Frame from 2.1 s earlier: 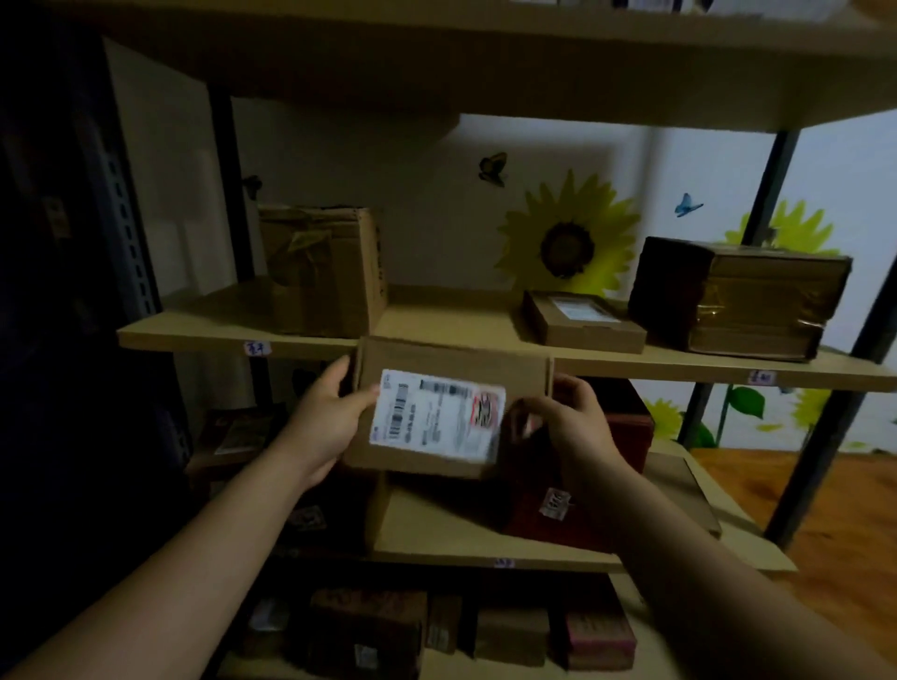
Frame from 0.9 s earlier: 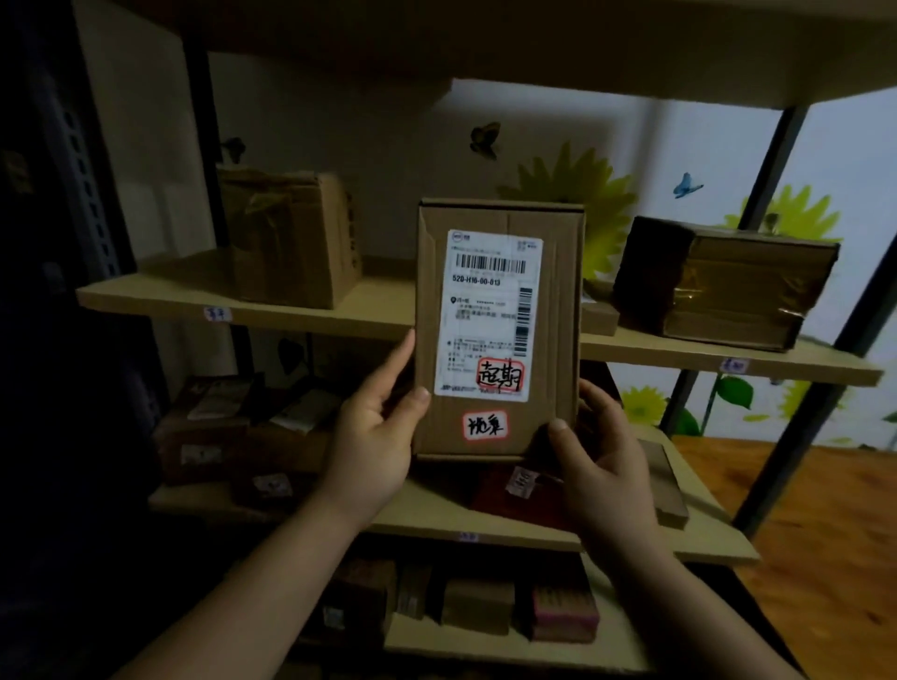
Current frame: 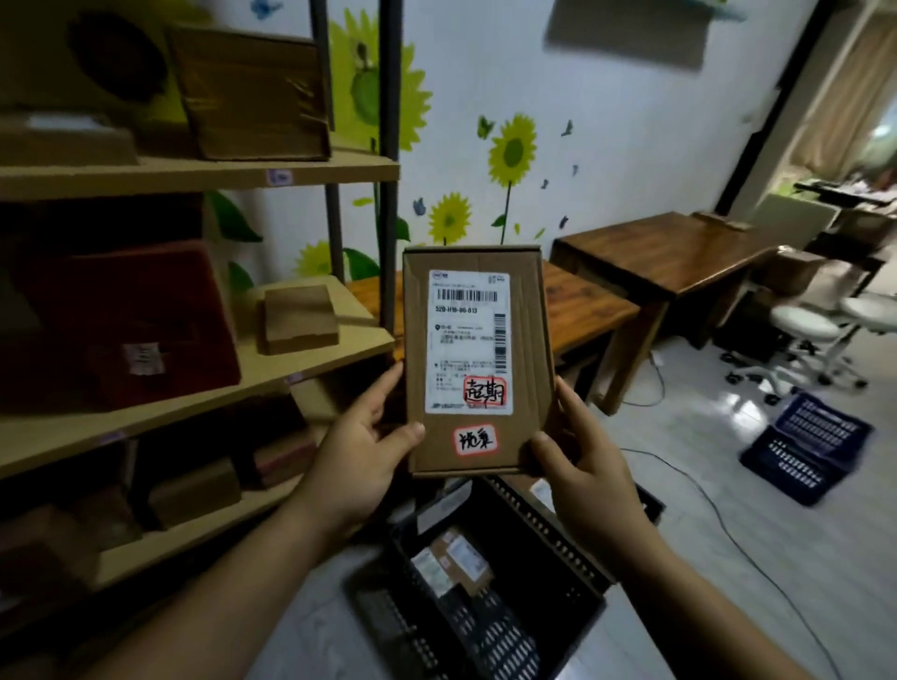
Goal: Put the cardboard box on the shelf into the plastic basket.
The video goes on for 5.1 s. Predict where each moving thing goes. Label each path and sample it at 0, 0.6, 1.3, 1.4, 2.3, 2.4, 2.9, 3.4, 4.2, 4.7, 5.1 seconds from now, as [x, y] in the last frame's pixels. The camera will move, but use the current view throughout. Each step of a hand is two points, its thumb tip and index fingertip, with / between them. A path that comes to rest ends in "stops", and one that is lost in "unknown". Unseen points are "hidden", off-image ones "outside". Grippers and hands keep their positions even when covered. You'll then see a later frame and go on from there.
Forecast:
small flat cardboard box with label and red-edged sticker: [476, 360] [518, 405] [494, 480] [495, 499] [463, 549] [464, 549] [472, 549] [461, 545] stops
large cardboard box with red end: [133, 308] [133, 308] [133, 308] [133, 308] [133, 308] [133, 308] [133, 308] [133, 308] [133, 308] [141, 293] [109, 304]
left hand: [420, 424]/[401, 352] [557, 467]/[514, 395] [536, 507]/[500, 483] [536, 525]/[503, 504] [497, 582]/[480, 565] [497, 581]/[483, 562] [490, 568]/[467, 550] [474, 538]/[434, 521] [172, 419]/[112, 383] [64, 251]/outside [1, 246]/outside
right hand: [527, 432]/[545, 365] [579, 458]/[585, 393] [548, 486]/[528, 454] [545, 504]/[526, 473] [498, 568]/[488, 547] [497, 568]/[487, 548] [499, 564]/[489, 547] [506, 499]/[493, 474] [277, 368]/[274, 334] [167, 269]/[191, 248] [133, 280]/[178, 256]

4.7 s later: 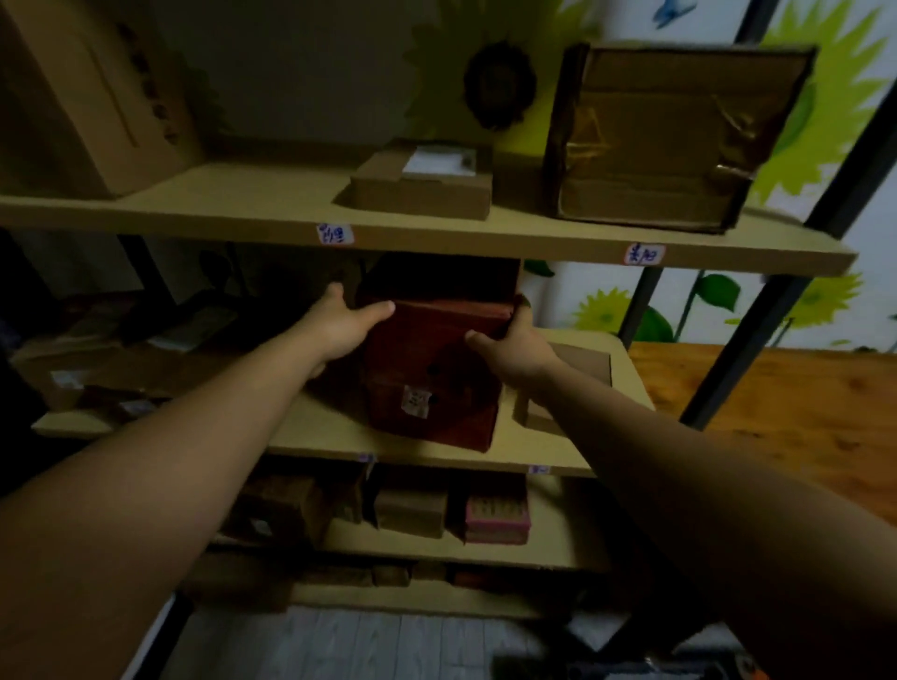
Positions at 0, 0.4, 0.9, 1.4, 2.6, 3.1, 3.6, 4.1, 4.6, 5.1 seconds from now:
large cardboard box with red end: [437, 351] [426, 358] [401, 417] [377, 536] [392, 468] [417, 467] [345, 464] [347, 472] [357, 484] [459, 513]
left hand: [392, 296]/[347, 280] [352, 279]/[343, 288] [293, 366]/[308, 379] [275, 621]/[266, 562] [361, 542]/[351, 425] [322, 557]/[295, 458] [231, 459]/[230, 426] [263, 551]/[221, 490] [265, 620]/[237, 537] outside/[292, 597]
right hand: [469, 331]/[498, 306] [436, 338]/[483, 314] [440, 410]/[477, 404] [408, 657]/[461, 596] [417, 533]/[494, 429] [446, 526]/[513, 421] [420, 535]/[468, 441] [377, 590]/[470, 499] [420, 635]/[480, 537] outside/[640, 596]

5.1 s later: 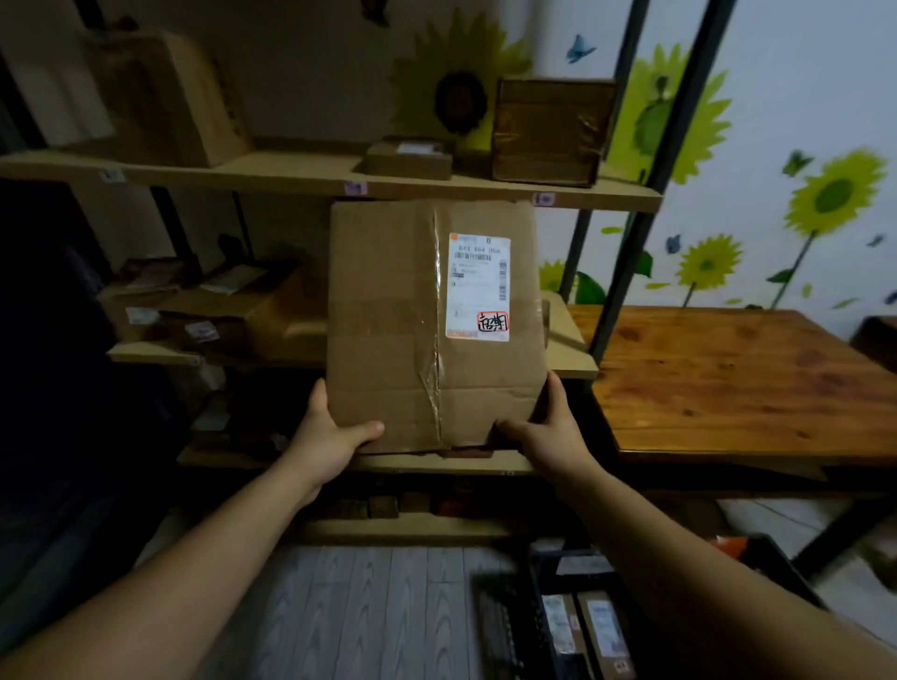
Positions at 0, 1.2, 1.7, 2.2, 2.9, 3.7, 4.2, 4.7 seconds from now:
large cardboard box with red end: [436, 327] outside outside [895, 642] [790, 635] [765, 598] stops
left hand: [385, 421]/[345, 375] outside outside outside/[850, 623] outside/[769, 664] outside/[779, 653] [751, 645]/[656, 579] [526, 447]/[472, 397]
right hand: [495, 421]/[532, 362] outside outside outside outside/[871, 652] outside/[875, 640] [798, 578]/[748, 524] [610, 412]/[596, 386]

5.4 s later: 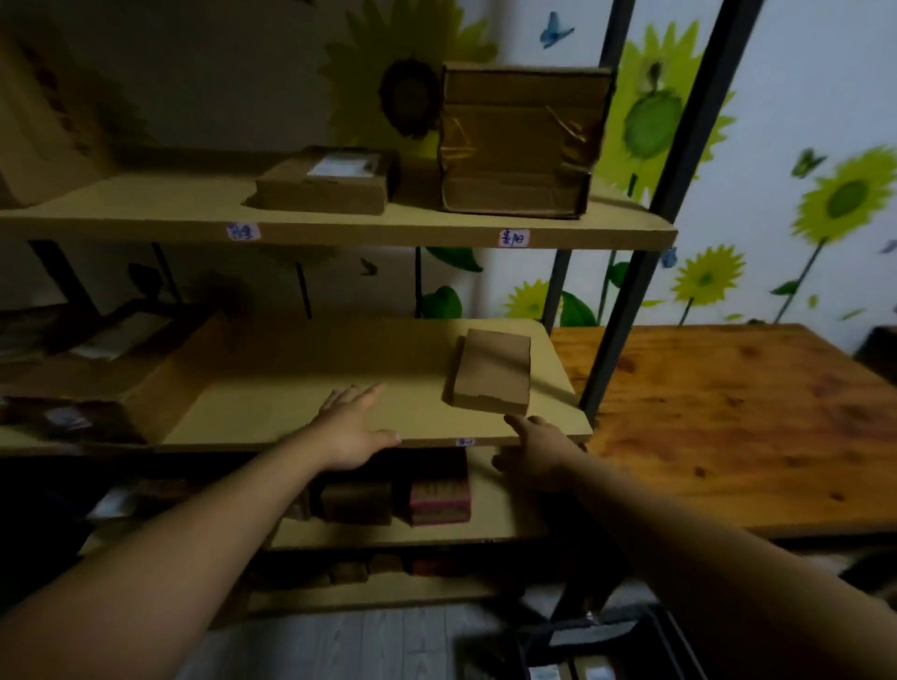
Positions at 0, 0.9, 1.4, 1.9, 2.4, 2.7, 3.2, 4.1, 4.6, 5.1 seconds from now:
small flat cardboard box with shipping label: [493, 370] [479, 390] [438, 416] [450, 369] [443, 371] [426, 363] [425, 366] [409, 346] [432, 339] [466, 357]
left hand: [402, 430]/[381, 376] [455, 442]/[453, 397] [405, 453]/[407, 410] [416, 359]/[407, 332] [404, 387]/[394, 365] [377, 354]/[361, 334] [368, 346]/[334, 298] [381, 351]/[344, 310] [386, 376]/[371, 313] [423, 393]/[410, 333]
right hand: [492, 457]/[505, 410] [493, 450]/[502, 402] [462, 455]/[466, 415] [482, 368]/[494, 342] [478, 345]/[491, 317] [482, 345]/[491, 330] [480, 344]/[481, 343] [451, 357]/[480, 361] [469, 360]/[455, 354] [491, 398]/[498, 362]

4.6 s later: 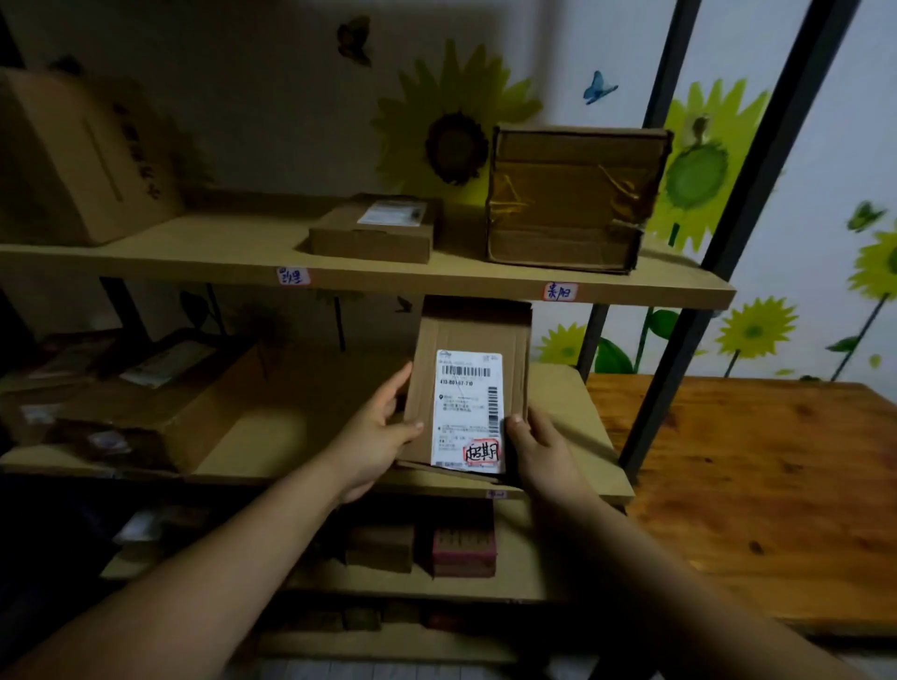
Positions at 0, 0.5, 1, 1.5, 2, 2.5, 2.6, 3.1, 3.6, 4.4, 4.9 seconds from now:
small flat cardboard box with shipping label: [469, 390] [503, 410] [659, 565] outside outside outside outside outside stops
left hand: [421, 427]/[409, 360] [460, 448]/[450, 385] [609, 675]/[586, 540] outside outside outside outside outside outside outside [450, 593]/[432, 538]
right hand: [507, 415]/[493, 408] [531, 457]/[538, 418] [740, 660]/[725, 592] outside outside outside outside outside outside outside [522, 588]/[530, 553]

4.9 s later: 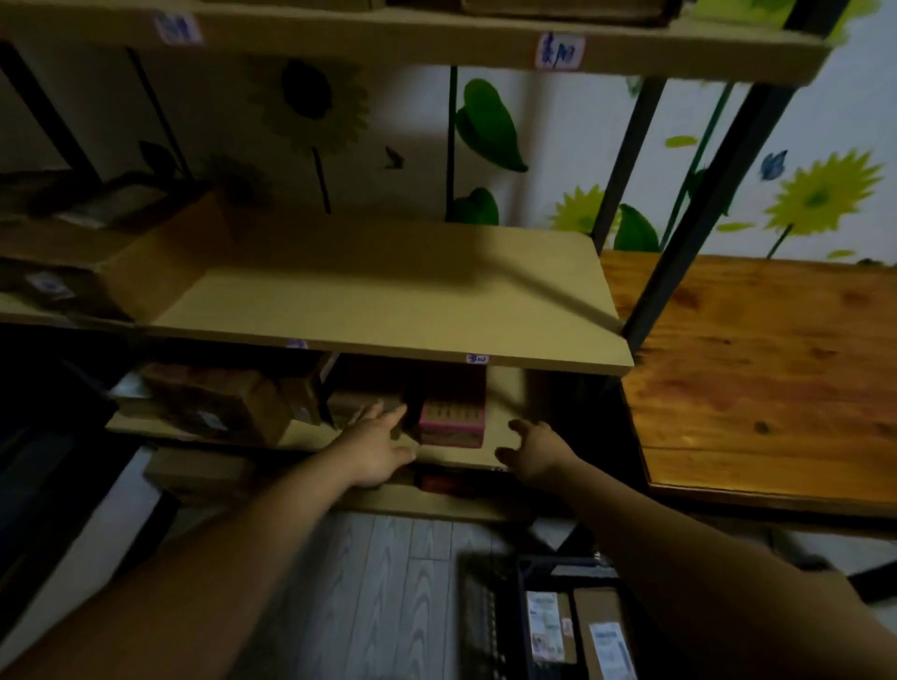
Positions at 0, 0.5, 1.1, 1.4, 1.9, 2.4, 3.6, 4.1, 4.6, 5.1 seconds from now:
pink cardboard box: [453, 411] [453, 399] [455, 400] [455, 414] [454, 404] [457, 407] [463, 409] [465, 417] [463, 402] [469, 421]
left hand: [416, 447]/[403, 396] [440, 401]/[434, 390] [441, 431]/[427, 404] [434, 440]/[420, 413] [433, 415]/[430, 402] [438, 426]/[435, 402] [439, 447]/[427, 404] [443, 450]/[412, 406] [434, 416]/[421, 395] [441, 462]/[428, 435]
right hand: [496, 449]/[510, 418] [465, 407]/[493, 397] [459, 434]/[477, 412] [456, 454]/[480, 425] [444, 439]/[472, 410] [461, 437]/[479, 415] [464, 460]/[495, 436] [473, 456]/[489, 440] [470, 453]/[497, 431] [477, 436]/[522, 423]

